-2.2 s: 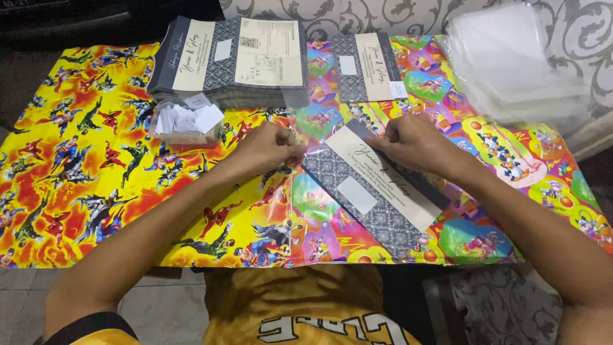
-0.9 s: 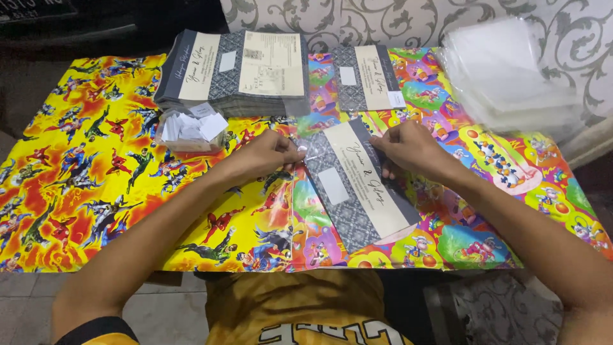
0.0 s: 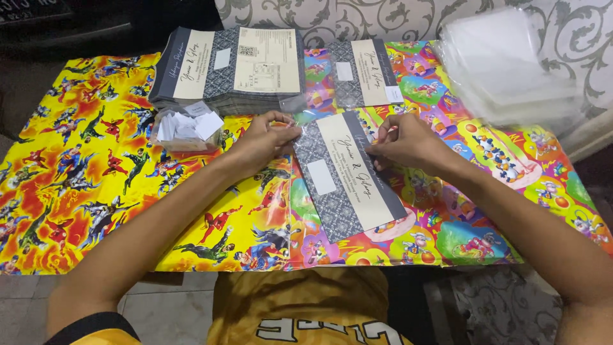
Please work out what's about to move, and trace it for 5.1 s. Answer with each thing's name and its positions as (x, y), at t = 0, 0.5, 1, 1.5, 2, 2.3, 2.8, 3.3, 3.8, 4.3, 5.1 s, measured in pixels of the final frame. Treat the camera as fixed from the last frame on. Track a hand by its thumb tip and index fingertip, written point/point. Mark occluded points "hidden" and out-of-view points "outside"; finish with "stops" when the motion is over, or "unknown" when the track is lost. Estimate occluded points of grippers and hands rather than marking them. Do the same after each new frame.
navy and cream invitation card: (348, 176) (347, 167) (349, 165) (346, 166) (343, 163) (340, 158) (337, 153) (332, 149) (328, 144) (325, 135) (319, 120)
clear plastic sleeve: (308, 91) (312, 84) (309, 86) (311, 89) (312, 91) (311, 93) (312, 93) (312, 96) (313, 100) (315, 103) (316, 109)
left hand: (298, 130)/(292, 123) (301, 129)/(303, 128) (301, 131)/(304, 131) (298, 130)/(298, 132) (306, 129)/(307, 131) (303, 132)/(299, 137) (300, 128)/(298, 129) (301, 126)/(299, 130) (305, 125)/(302, 131) (302, 127)/(300, 131) (304, 126)/(305, 127)
right hand: (370, 152)/(378, 145) (369, 147)/(387, 140) (375, 150)/(390, 135) (372, 157)/(388, 146) (369, 149)/(388, 142) (369, 144)/(387, 141) (368, 154)/(382, 147) (351, 207)/(349, 162) (345, 198)/(351, 169) (347, 181)/(355, 170) (346, 171)/(351, 166)

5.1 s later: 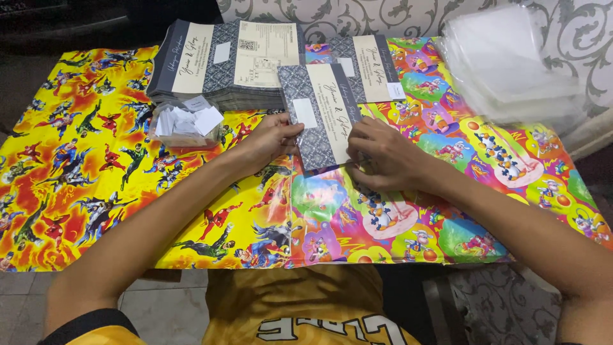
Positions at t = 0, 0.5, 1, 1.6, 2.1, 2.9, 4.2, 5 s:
navy and cream invitation card: (322, 116) (322, 109) (320, 105) stops
left hand: (306, 123)/(308, 124) (304, 125)/(305, 125) (298, 121)/(290, 112) (323, 155)/(324, 135) (324, 152)/(325, 137) (325, 150)/(327, 138) (222, 127)/(215, 118) (220, 123)/(212, 101)
right hand: (349, 168)/(355, 163) (349, 163)/(354, 157) (347, 156)/(356, 151) (381, 127)/(393, 129) (374, 132)/(385, 135) stops

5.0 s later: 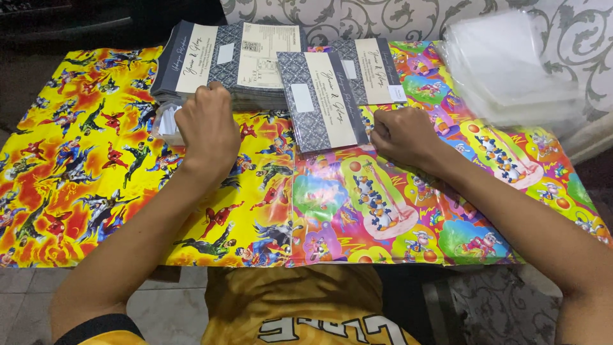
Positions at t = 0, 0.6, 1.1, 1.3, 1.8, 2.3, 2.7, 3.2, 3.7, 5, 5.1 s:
small white paper tag: hidden hidden (318, 128) (329, 138) (333, 149) (335, 149) (333, 151) (334, 149) (335, 149) (329, 142) (328, 142)
left hand: (222, 122)/(214, 100) (220, 115)/(216, 94) (314, 140)/(310, 137) (322, 144)/(317, 143) (321, 152)/(324, 152) (325, 157)/(330, 155) (324, 154)/(327, 155) (326, 156)/(329, 159) (326, 157)/(329, 162) (322, 150)/(320, 152) (323, 149)/(322, 153)
right hand: (375, 131)/(386, 135) (376, 130)/(387, 135) (354, 135)/(356, 119) (339, 158)/(334, 125) (340, 160)/(334, 129) (340, 158)/(337, 135) (337, 162)/(332, 136) (338, 161)/(332, 139) (337, 161)/(333, 139) (345, 158)/(335, 158) (347, 156)/(336, 156)

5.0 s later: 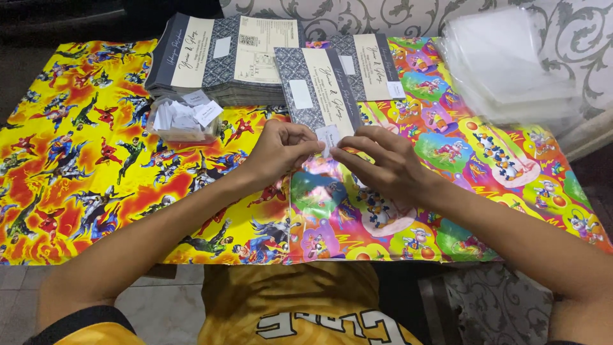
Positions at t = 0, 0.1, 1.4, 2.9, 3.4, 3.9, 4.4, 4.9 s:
small white paper tag: (329, 139) (328, 139) hidden (345, 131) (351, 130) (356, 127) stops
left hand: (321, 147)/(320, 149) (323, 146)/(321, 151) (317, 143)/(314, 140) stops
right hand: (345, 155)/(335, 155) (347, 154)/(336, 154) (351, 147)/(358, 148) (343, 157)/(345, 143) (347, 159)/(353, 149) (354, 156)/(361, 144) stops

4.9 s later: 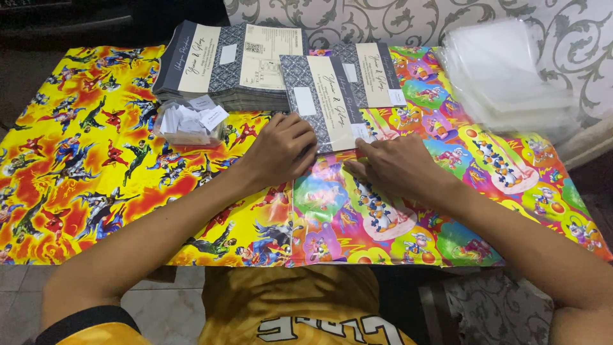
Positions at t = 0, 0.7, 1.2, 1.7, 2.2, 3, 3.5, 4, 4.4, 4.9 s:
navy and cream invitation card: (324, 103) (324, 104) (324, 103) (324, 103) (325, 104) (325, 104) (328, 103) (330, 101) (329, 97) (331, 92)
clear plastic sleeve: (324, 105) (324, 106) (324, 105) (324, 105) (325, 106) (325, 106) (328, 105) (330, 103) (329, 99) (330, 95)
left hand: (318, 148)/(313, 146) (319, 148)/(314, 145) (317, 149)/(313, 147) (317, 148)/(315, 142) (314, 136)/(301, 131) (310, 138)/(301, 140) (308, 138)/(301, 132) (309, 135)/(301, 129) (311, 129)/(304, 123) (312, 123)/(305, 116)
right hand: (352, 165)/(358, 148) (356, 164)/(363, 149) (357, 163)/(364, 149) (369, 143)/(378, 144) (377, 124)/(388, 130) (372, 120)/(381, 128) (369, 130)/(376, 136) (369, 138)/(372, 135) stops

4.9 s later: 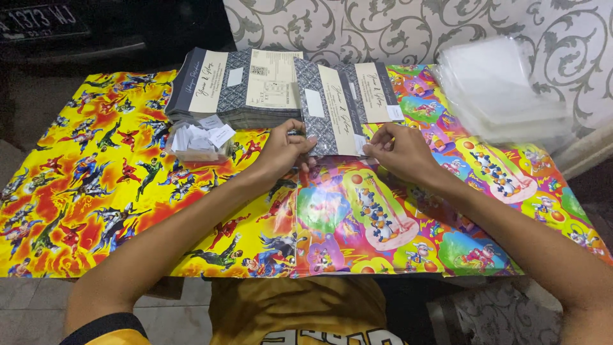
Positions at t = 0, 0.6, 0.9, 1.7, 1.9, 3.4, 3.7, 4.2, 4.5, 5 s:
navy and cream invitation card: (331, 110) (331, 106) (331, 104) (336, 94) (336, 93) (347, 130) stops
clear plastic sleeve: (331, 112) (331, 108) (331, 106) (336, 97) (336, 95) (347, 131) stops
small white paper tag: (361, 145) (359, 143) (359, 142) (364, 139) (366, 136) (377, 158) (374, 161) hidden hidden hidden
left hand: (314, 139)/(308, 132) (316, 138)/(308, 131) (315, 137)/(307, 128) (318, 140)/(314, 130) (316, 139)/(311, 127) (329, 177)/(328, 167) (326, 172)/(326, 169) (328, 172)/(328, 166) stops
right hand: (367, 150)/(374, 145) (366, 146)/(374, 144) (366, 146)/(375, 142) (369, 145)/(369, 129) (371, 144)/(372, 129) (376, 142)/(392, 137) (358, 174)/(360, 161) (359, 168)/(362, 165) (359, 168)/(362, 167) (351, 176)/(357, 167)

